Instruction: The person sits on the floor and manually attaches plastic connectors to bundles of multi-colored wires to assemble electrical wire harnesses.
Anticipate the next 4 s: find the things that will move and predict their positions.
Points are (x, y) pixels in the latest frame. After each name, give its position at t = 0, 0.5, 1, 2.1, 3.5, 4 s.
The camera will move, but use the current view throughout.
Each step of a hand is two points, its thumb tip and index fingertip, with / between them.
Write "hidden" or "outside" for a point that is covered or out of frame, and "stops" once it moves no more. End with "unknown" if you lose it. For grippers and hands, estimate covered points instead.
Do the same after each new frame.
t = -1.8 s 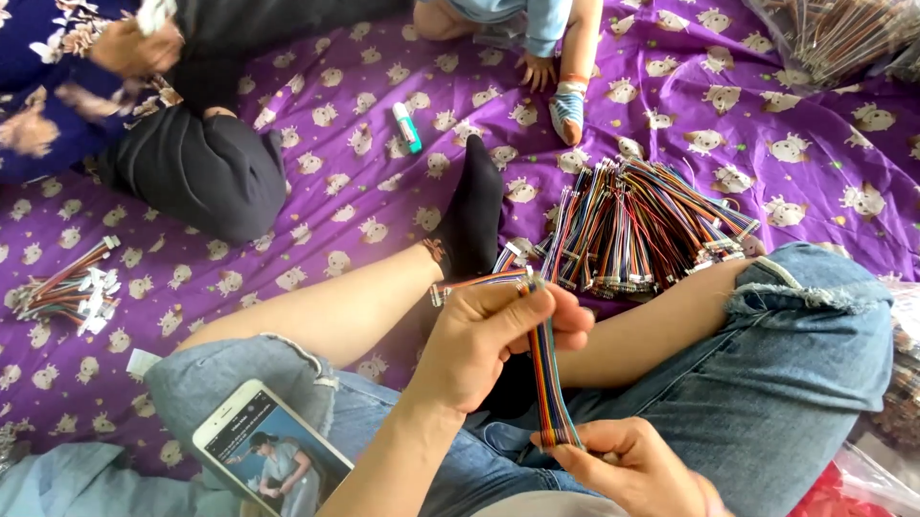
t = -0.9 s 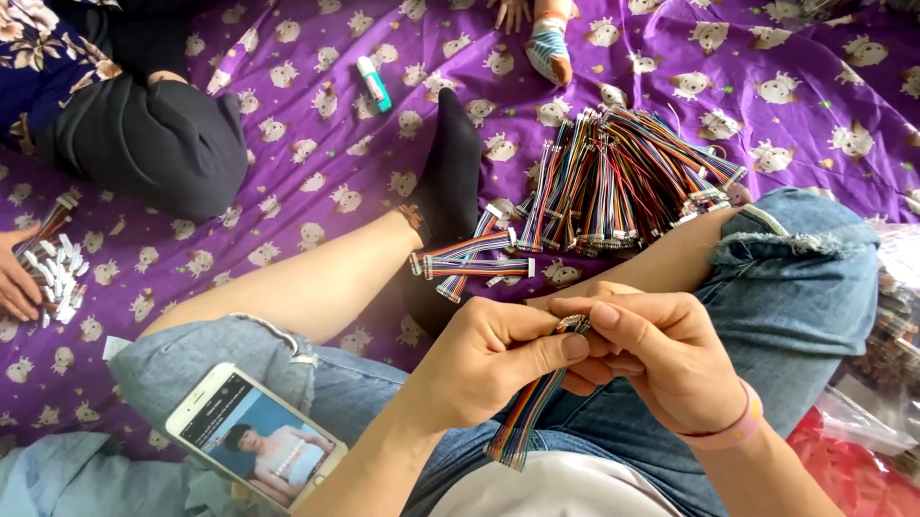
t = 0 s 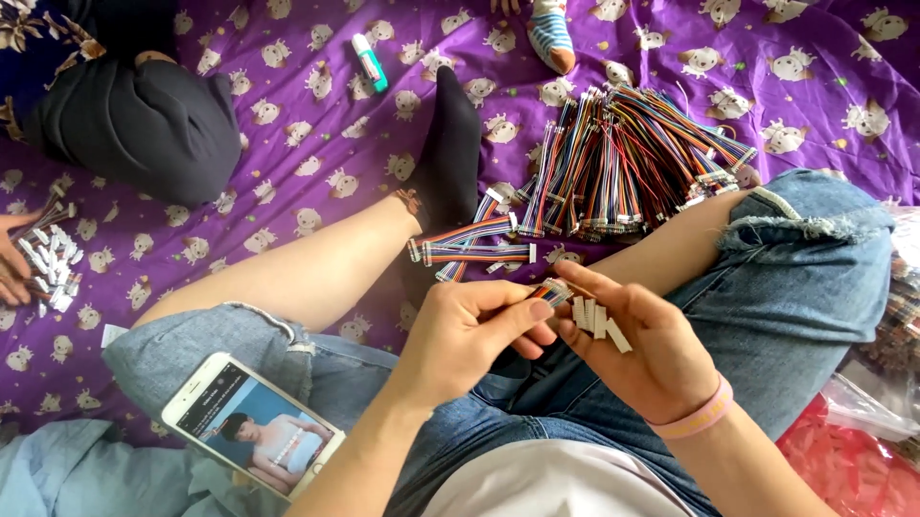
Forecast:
multicolored wire bundle: (517, 313) (530, 352) (533, 376) (513, 365) (510, 362) (508, 357)
handful of white plastic connectors: (598, 322) (614, 355) hidden (609, 346) (614, 347) (613, 354)
small white plastic connector: (579, 310) (596, 334) (579, 349) (565, 355) (559, 354) (553, 354)
left hand: (540, 314)/(552, 319) (554, 353)/(563, 360) (541, 388)/(548, 396) (537, 375)/(537, 387) (531, 374)/(534, 384) (526, 368)/(521, 385)
right hand: (604, 302)/(559, 267) (582, 342)/(558, 305) (595, 356)/(572, 348) (583, 364)/(562, 347) (576, 368)/(563, 353) (562, 368)/(555, 354)

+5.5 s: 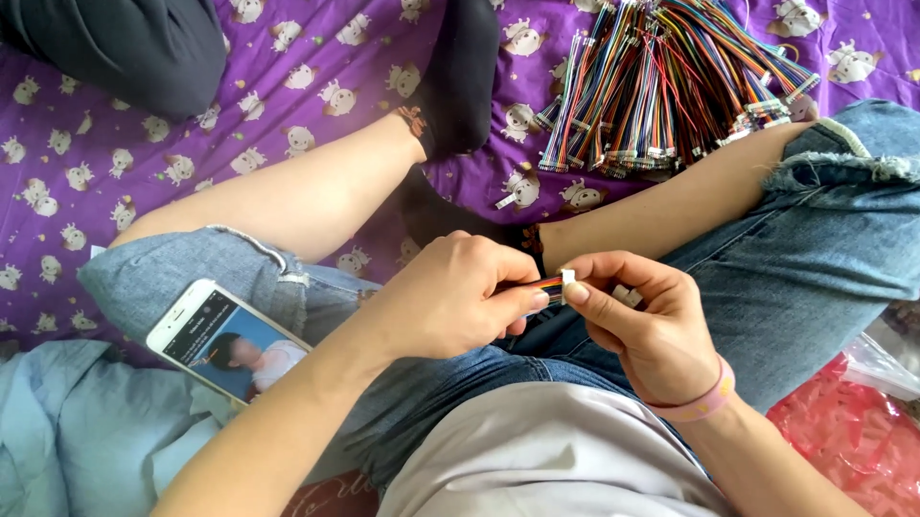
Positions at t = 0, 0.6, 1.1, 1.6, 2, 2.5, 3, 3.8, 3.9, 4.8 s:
multicolored wire bundle: (512, 292) (507, 296) (506, 297) (516, 289) (516, 279) (476, 180) (467, 199) stops
multicolored wire bundle: (565, 103) (565, 103) (565, 103) (565, 103) (565, 103) (565, 103) (543, 124) (555, 163) (541, 153) (540, 286)
small white plastic connector: (568, 283) (570, 292) (570, 291) (570, 281) (563, 273) (487, 157) (478, 149) stops
left hand: (534, 303)/(519, 325) (535, 319)/(521, 326) (536, 316)/(519, 322) (552, 316)/(524, 315) (546, 292)/(524, 290) (480, 207)/(472, 173) (531, 172)/(552, 173) (597, 236)/(613, 231) (585, 215)/(608, 218) (594, 257)/(617, 248)
right hand: (574, 298)/(566, 281) (580, 308)/(565, 288) (583, 302)/(568, 283) (571, 300)/(561, 281) (570, 287)/(560, 270) (556, 161)/(573, 165) (561, 181)/(562, 221) (587, 272)/(582, 288) (585, 280)/(579, 296) (647, 254)/(603, 234)

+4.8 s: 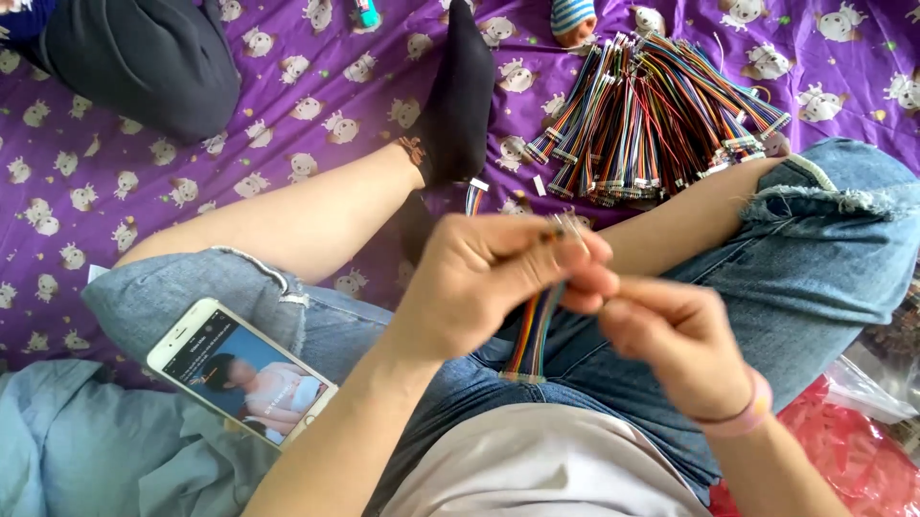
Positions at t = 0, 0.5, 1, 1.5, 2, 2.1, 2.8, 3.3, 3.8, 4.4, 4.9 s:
multicolored wire bundle: (539, 304) (551, 317) (557, 310) (541, 354) (533, 347) (529, 365) (525, 295) (536, 309) (529, 328) stops
handful of white plastic connectors: hidden hidden hidden hidden hidden hidden (622, 284) (618, 302) stops
small white plastic connector: hidden hidden hidden hidden hidden hidden (584, 272) (586, 298) (586, 317) stops
left hand: (589, 278)/(610, 270) (602, 302)/(608, 311) (585, 300)/(589, 296) (591, 310)/(613, 308) (590, 313)/(600, 321) (591, 310)/(605, 310) (550, 296)/(559, 301) (565, 309)/(576, 310) (549, 336)/(555, 346) stops
right hand: (639, 276)/(597, 257) (609, 273)/(599, 267) (599, 280)/(601, 275) (607, 281)/(585, 272) (593, 278)/(590, 285) (602, 269)/(600, 281) (601, 289)/(578, 249) (588, 310)/(569, 287) (606, 325)/(579, 300) stops

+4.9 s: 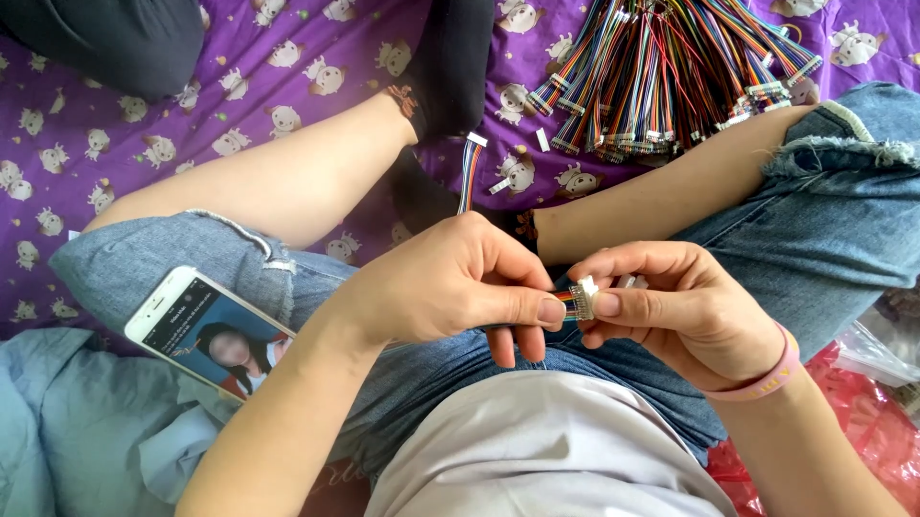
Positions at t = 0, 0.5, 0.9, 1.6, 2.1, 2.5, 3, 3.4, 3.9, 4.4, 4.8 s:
multicolored wire bundle: (525, 309) (521, 300) (523, 297) (517, 299) (516, 303) (517, 299) (513, 277) (512, 286) (521, 283) (514, 281) (506, 288)
handful of white plastic connectors: (630, 283) (631, 280) (630, 281) (634, 288) (624, 289) (633, 285) (621, 276) (621, 282) (627, 274) (614, 285) (605, 290)
small white plastic connector: (586, 294) (573, 285) (577, 286) (572, 289) (574, 298) (577, 294) (569, 270) (567, 282) (577, 270) (568, 278) (558, 284)
left hand: (556, 317)/(551, 332) (544, 311)/(537, 328) (544, 313)/(545, 327) (543, 311)/(541, 327) (546, 315)/(542, 331) (543, 305)/(536, 326) (544, 295)/(542, 315) (538, 302)/(548, 312) (544, 275)/(537, 288) (538, 288)/(533, 311) (537, 301)/(534, 322)
right hand: (609, 302)/(583, 276) (593, 295)/(571, 273) (596, 295)/(575, 277) (598, 305)/(578, 279) (599, 300)/(579, 288) (597, 299)/(581, 281) (586, 284)/(573, 264) (587, 290)/(573, 272) (591, 276)/(581, 258) (570, 290)/(560, 275) (566, 295)/(557, 281)

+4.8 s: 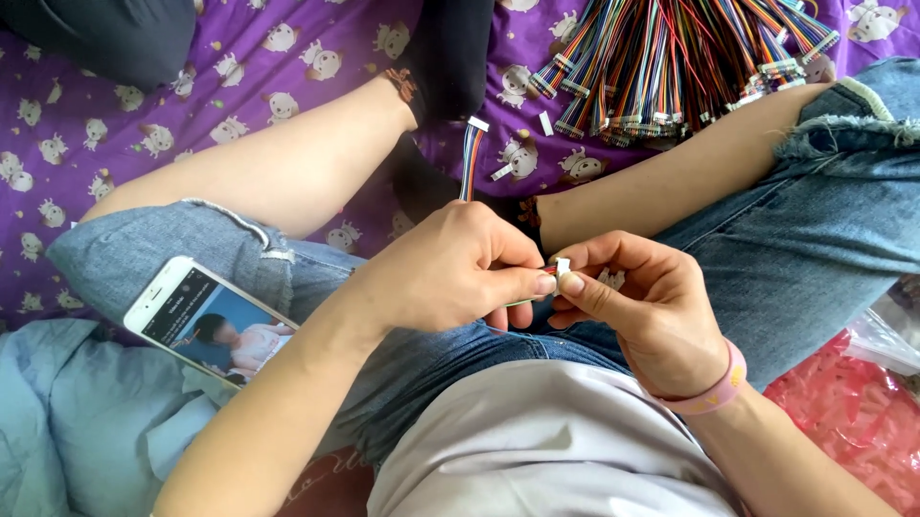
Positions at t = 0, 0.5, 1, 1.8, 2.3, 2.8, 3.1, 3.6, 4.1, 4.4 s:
multicolored wire bundle: (507, 277) (496, 265) (465, 271) (497, 260) (495, 257) (505, 243) (468, 171) (487, 172) stops
multicolored wire bundle: hidden hidden hidden hidden hidden hidden hidden (607, 94) (626, 150) (596, 160)
small white plastic connector: (562, 273) (567, 262) (558, 254) (596, 256) (590, 252) (583, 232) (566, 198) (535, 132) stops
left hand: (540, 290)/(537, 312) (533, 276)/(513, 292) (544, 283)/(543, 257) (542, 283)/(535, 280) (544, 271)/(535, 270) (539, 235)/(531, 239) (495, 191)/(484, 159) (622, 178)/(631, 183) (670, 229)/(682, 231) (622, 189)/(648, 195)
right hand: (571, 285)/(561, 270) (579, 269)/(570, 256) (594, 261)/(577, 246) (615, 256)/(595, 241) (609, 254)/(591, 241) (608, 220)/(595, 211) (621, 116)/(647, 129) (633, 185)/(628, 201) (634, 261)/(616, 265) (617, 297)/(601, 301)

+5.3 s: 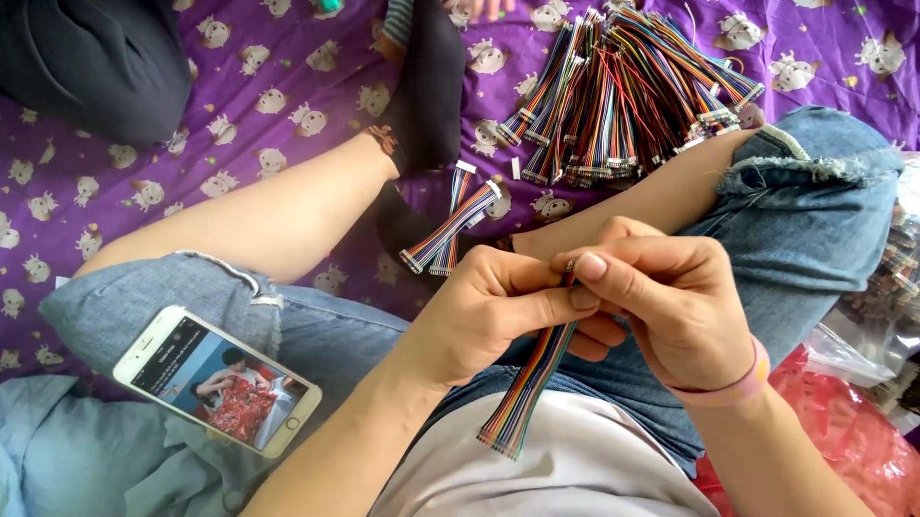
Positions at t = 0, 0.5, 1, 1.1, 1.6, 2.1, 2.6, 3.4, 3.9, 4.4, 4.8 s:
multicolored wire bundle: (538, 366) (526, 370) (500, 320) (505, 332) (511, 340) (502, 338) (486, 344) (495, 334) (498, 325) (498, 321) (505, 312)
handful of white plastic connectors: hidden hidden (604, 274) (608, 283) (600, 305) hidden hidden hidden hidden hidden hidden
small white plastic connector: hidden hidden (588, 271) (587, 284) (582, 312) (575, 317) (571, 318) (563, 310) (560, 307) (549, 307) (559, 302)
left hand: (589, 300)/(606, 300) (594, 299)/(602, 309) (546, 308)/(555, 318) (550, 326)/(560, 337) (555, 341)/(553, 357) (549, 338)/(547, 354) (544, 339)/(541, 355) (538, 334)/(530, 353) (539, 332)/(526, 352) (531, 324)/(522, 346) (525, 307)/(518, 332)
right hand: (593, 267)/(572, 262) (601, 257)/(579, 260) (601, 290)/(571, 247) (597, 303)/(570, 270) (598, 326)/(572, 277) (597, 325)/(568, 293) (590, 324)/(569, 308) (583, 316)/(564, 295) (577, 313)/(564, 294) (560, 322)/(553, 296) (568, 313)/(564, 283)

